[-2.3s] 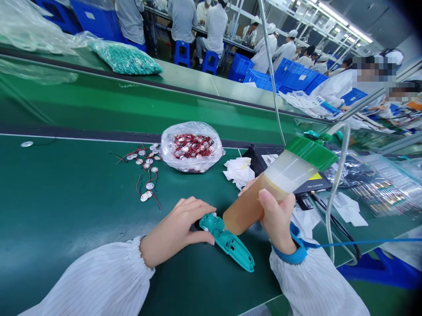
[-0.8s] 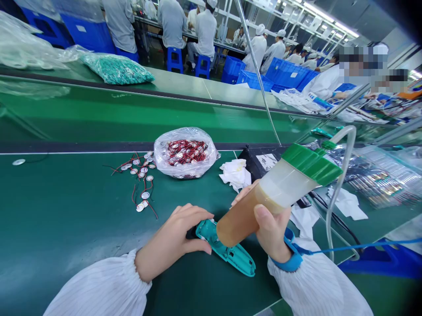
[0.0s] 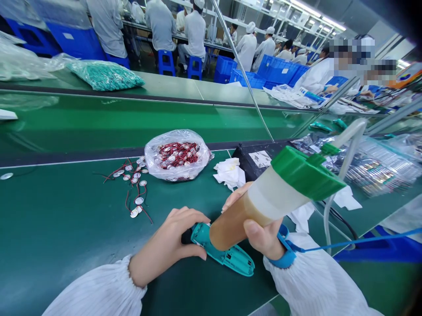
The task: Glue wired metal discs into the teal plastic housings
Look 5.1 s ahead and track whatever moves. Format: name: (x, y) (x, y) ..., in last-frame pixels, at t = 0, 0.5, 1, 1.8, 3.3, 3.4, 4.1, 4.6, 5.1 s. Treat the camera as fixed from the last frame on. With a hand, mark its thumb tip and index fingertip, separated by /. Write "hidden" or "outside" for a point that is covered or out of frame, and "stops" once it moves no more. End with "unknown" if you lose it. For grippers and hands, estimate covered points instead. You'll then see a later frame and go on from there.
glue syringe with green cap: (267, 197) (260, 193) (270, 196) (267, 195) (277, 190) (281, 193) (279, 193) (281, 192) (281, 189)
right hand: (244, 223)/(236, 208) (243, 226)/(231, 204) (247, 216)/(235, 195) (241, 218)/(231, 203) (239, 220)/(230, 196) (239, 223)/(231, 196) (244, 222)/(233, 196) (246, 213)/(235, 197) (247, 211)/(241, 191)

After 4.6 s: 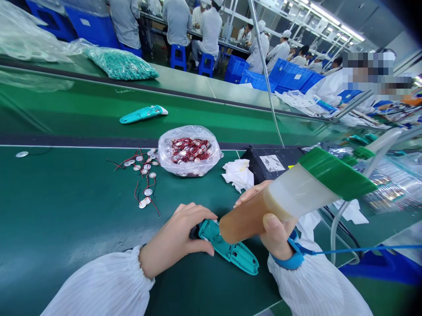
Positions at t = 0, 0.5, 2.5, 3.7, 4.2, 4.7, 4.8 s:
glue syringe with green cap: (288, 197) (291, 196) (277, 149) stops
teal plastic housing: (228, 247) (228, 246) (225, 237) stops
wired metal disc: (148, 192) (148, 192) hidden hidden hidden (234, 216) (231, 222)
left hand: (218, 257)/(219, 224) (218, 257)/(218, 224) (151, 196)/(153, 191) unknown
right hand: (266, 214)/(253, 197) (265, 213)/(259, 192) (279, 135)/(287, 158) unknown

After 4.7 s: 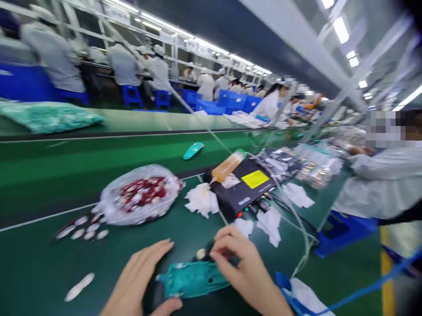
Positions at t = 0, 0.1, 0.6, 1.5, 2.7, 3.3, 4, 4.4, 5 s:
wired metal disc: (201, 254) (200, 262) (192, 282) stops
left hand: (173, 286)/(169, 248) (171, 306)/(173, 256) (178, 304)/(183, 264) (179, 304)/(183, 264) (180, 307)/(182, 266) (181, 309)/(183, 266) (181, 306)/(184, 266) (180, 307)/(183, 271) (179, 305)/(182, 265)
right hand: (215, 255)/(212, 260) (215, 259)/(211, 266) (210, 274)/(205, 284) (209, 275)/(205, 283) (206, 279)/(199, 280) (203, 283)/(193, 291) (206, 282)/(194, 287) (204, 284)/(192, 290) (203, 280)/(192, 287)

